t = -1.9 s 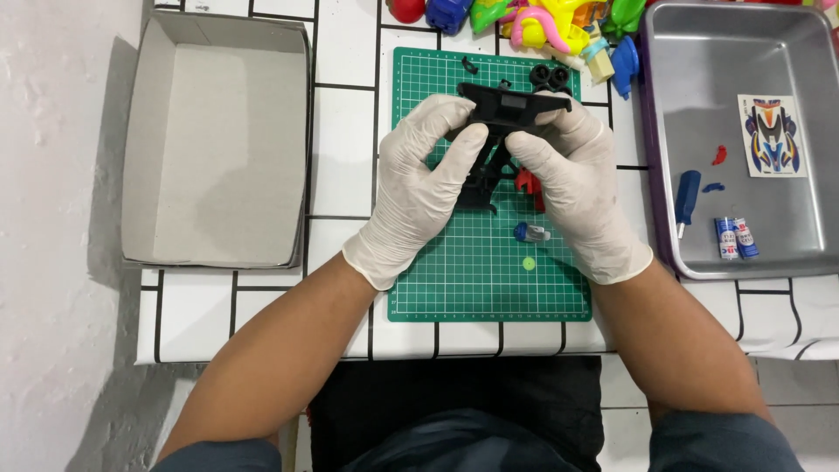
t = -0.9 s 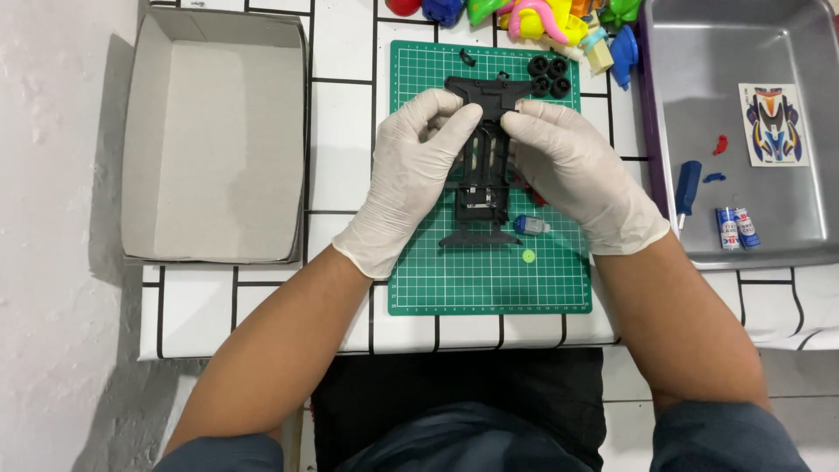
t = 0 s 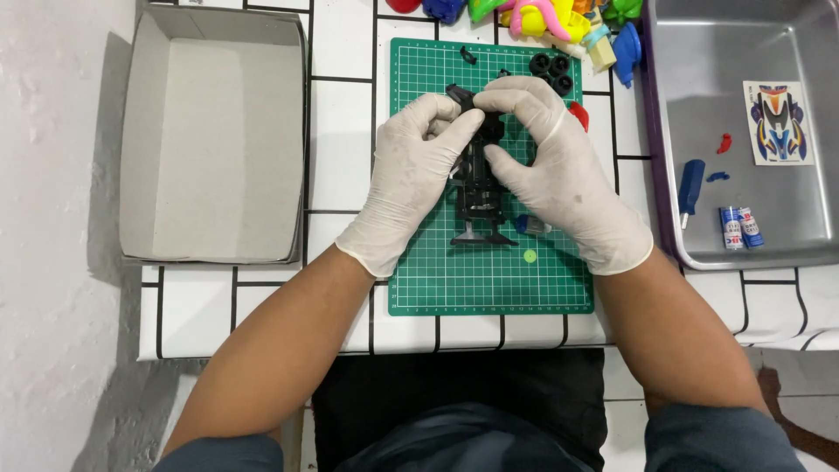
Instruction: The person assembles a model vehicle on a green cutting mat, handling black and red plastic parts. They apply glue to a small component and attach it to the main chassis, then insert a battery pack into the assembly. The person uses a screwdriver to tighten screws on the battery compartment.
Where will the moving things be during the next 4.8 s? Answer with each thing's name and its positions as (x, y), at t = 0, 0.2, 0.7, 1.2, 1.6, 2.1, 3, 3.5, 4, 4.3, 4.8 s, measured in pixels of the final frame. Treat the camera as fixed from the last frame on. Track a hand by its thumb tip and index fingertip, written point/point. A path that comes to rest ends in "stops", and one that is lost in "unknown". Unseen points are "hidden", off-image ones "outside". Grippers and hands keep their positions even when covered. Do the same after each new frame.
small silver and blue motor: (530, 226) (530, 226) (530, 226) (530, 226) (530, 226) (526, 226) (472, 202) stops
left hand: (479, 116)/(469, 131) (482, 120)/(470, 134) (461, 106)/(450, 102) (450, 98)/(443, 85) (475, 117)/(463, 98) (461, 193)/(467, 131) (467, 233)/(471, 164) (464, 232)/(468, 176) (459, 227)/(464, 187) stops
right hand: (491, 149)/(475, 103) (496, 140)/(484, 103) (489, 141)/(481, 117) (480, 148)/(472, 132) (551, 223)/(539, 208) (536, 235)/(533, 216) (480, 209)/(474, 195) (483, 211)/(477, 200) (481, 209)/(468, 191) (481, 209)/(473, 196) (482, 211)/(478, 199)

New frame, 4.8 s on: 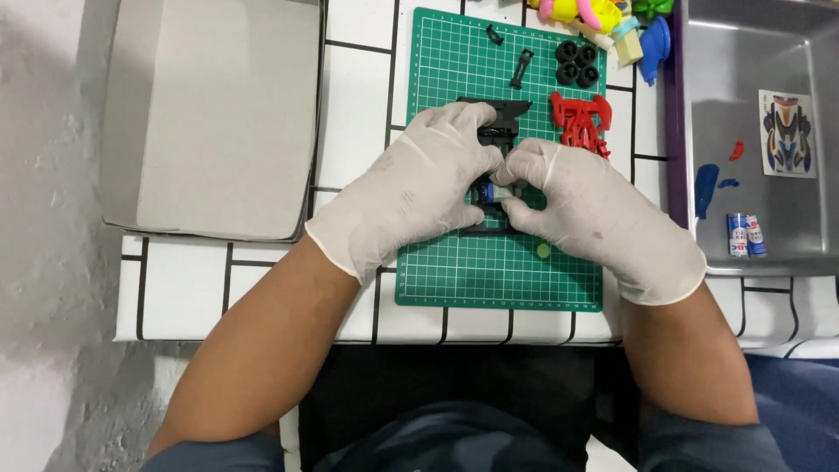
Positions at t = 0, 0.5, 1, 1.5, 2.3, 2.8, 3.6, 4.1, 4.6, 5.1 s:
left hand: (477, 220)/(485, 179) (483, 225)/(484, 179) (479, 222)/(484, 177) (481, 222)/(484, 175) (475, 214)/(486, 180) (476, 215)/(491, 180) (479, 222)/(493, 177) (487, 137)/(476, 143) (481, 145)/(480, 139) (465, 71)/(463, 72)
right hand: (504, 202)/(501, 189) (506, 199)/(504, 186) (505, 201)/(501, 188) (498, 200)/(496, 184) (495, 204)/(487, 196) (500, 200)/(487, 194) (557, 233)/(540, 219) (551, 262)/(548, 238) (498, 199)/(498, 183) (641, 92)/(621, 80)

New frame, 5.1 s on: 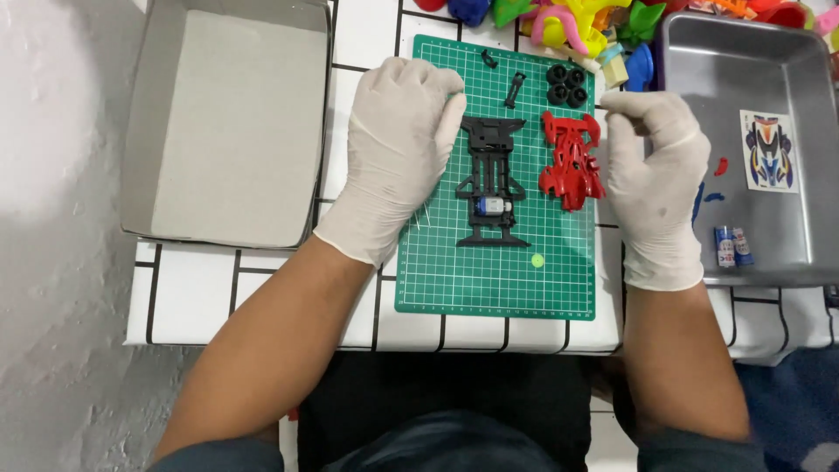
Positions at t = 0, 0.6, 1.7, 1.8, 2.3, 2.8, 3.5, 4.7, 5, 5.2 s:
blue and white AA battery: (724, 246) (724, 246) (723, 237) (725, 239) (621, 176) (528, 134) (515, 155) (482, 166) stops
left hand: (458, 92)/(457, 94) (444, 90)/(435, 98) (466, 89)/(463, 99) (465, 88)/(462, 97) (493, 112)/(495, 105) (525, 132)/(536, 104) (470, 135)/(489, 111) (473, 159)/(485, 132) stops
right hand: (622, 113)/(603, 102) (659, 112)/(646, 98) (714, 243)/(735, 247) (717, 248)/(736, 247) (613, 183)/(617, 161) (545, 136)/(524, 115) (521, 165)/(522, 144) (488, 190)/(477, 174) stops

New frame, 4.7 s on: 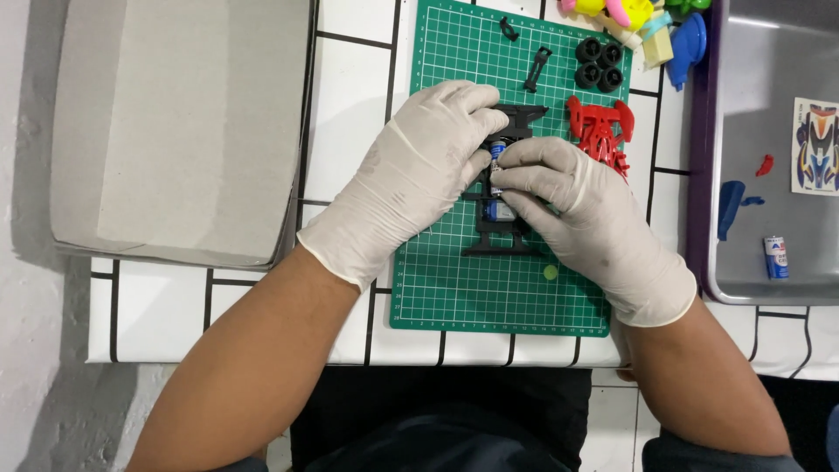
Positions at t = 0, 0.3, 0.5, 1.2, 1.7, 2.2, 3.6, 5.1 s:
black plastic car chassis: (498, 180) (499, 179) (499, 180) (508, 185) (555, 140) (558, 140) (555, 147) (546, 173)
small silver and blue motor: (499, 210) (499, 210) (499, 210) (499, 210) (532, 183) (539, 180) (532, 182) (522, 210)
blue and white AA battery: (497, 167) (497, 166) (495, 166) (497, 170) (538, 132) (536, 124) (533, 133) (530, 164)
blue and white AA battery: (776, 257) (776, 257) (776, 257) (776, 257) (776, 257) hidden (584, 135) (554, 168)
left hand: (486, 155)/(502, 126) (482, 156)/(500, 131) (479, 156)/(500, 131) (504, 164)/(464, 164) (556, 147)/(534, 109) (546, 134)/(545, 114) (554, 140)/(543, 107) (581, 184)/(565, 148)
right hand: (502, 195)/(490, 178) (504, 193)/(492, 178) (502, 191)/(489, 179) (521, 175)/(535, 175) (560, 144)/(570, 143) (805, 215)/(791, 198) (558, 136)/(603, 97) (574, 130)/(581, 113)

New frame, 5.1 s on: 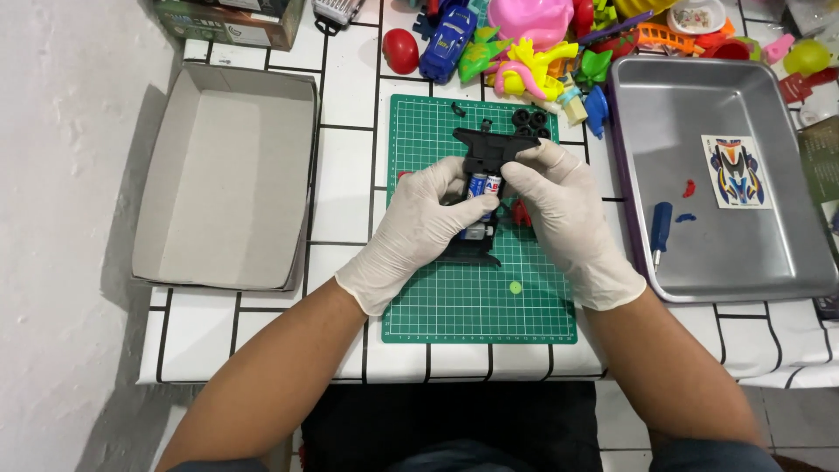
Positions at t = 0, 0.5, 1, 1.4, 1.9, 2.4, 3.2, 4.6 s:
black plastic car chassis: (481, 198) (480, 203) (481, 205) (483, 203) (483, 203) (476, 192) (475, 186) (480, 180)
small silver and blue motor: (475, 231) (475, 237) (477, 238) (477, 236) (476, 236) (472, 226) (475, 216) (490, 207)
blue and white AA battery: (475, 195) (474, 199) (475, 201) (478, 198) (478, 200) (470, 187) (470, 181) (482, 174)
blue and white AA battery: (490, 195) (489, 201) (490, 202) (492, 199) (492, 202) (486, 189) (483, 181) (525, 181)
left hand: (507, 202)/(495, 180) (504, 206)/(495, 190) (500, 207)/(493, 191) (503, 204)/(495, 186) (500, 206)/(492, 188) (496, 190)/(485, 170) (484, 179)/(483, 153) (476, 158)/(473, 146)
right hand: (506, 169)/(510, 158) (497, 174)/(505, 163) (493, 173)/(502, 164) (505, 166)/(502, 161) (486, 173)/(480, 165) (510, 156)/(509, 139) (480, 185)/(488, 161) (478, 186)/(478, 183)

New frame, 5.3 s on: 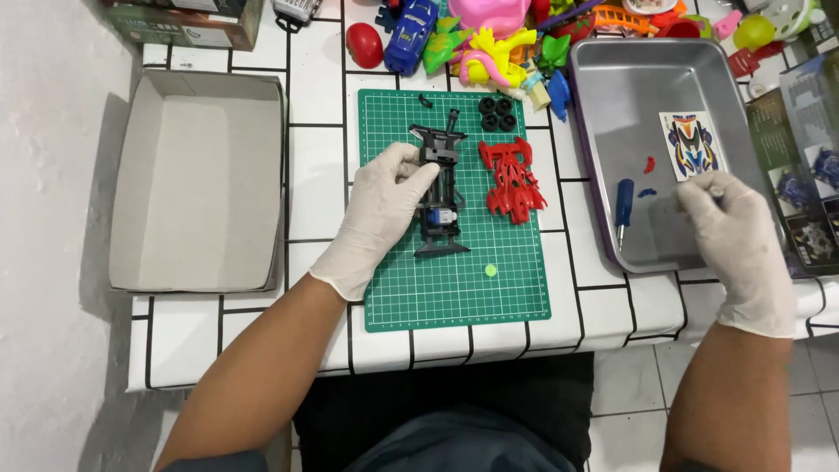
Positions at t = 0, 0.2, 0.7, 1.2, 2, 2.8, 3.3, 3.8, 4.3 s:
blue and white AA battery: (716, 193) (679, 219) (660, 231) (662, 235) stops
blue and white AA battery: (599, 203) (625, 211) (684, 228) (689, 236) stops
thin metal axle rod: hidden hidden hidden (374, 244) hidden (450, 181) (616, 95) (589, 104) (579, 102)
left hand: (436, 166)/(434, 166) (433, 169)/(421, 152) (421, 176)/(415, 149) (363, 123)/(362, 116) (353, 136)/(360, 145) (446, 174)/(444, 171) (470, 139)/(468, 135) (488, 126)/(491, 114) (482, 135)/(481, 112)
right hand: (685, 194)/(673, 202) (662, 224)/(657, 228) (675, 242)/(651, 226) (544, 216)/(556, 210) (393, 236)/(412, 238) (459, 200)/(455, 180) (597, 109)/(590, 97) (588, 119)/(578, 108) (583, 119)/(569, 110)

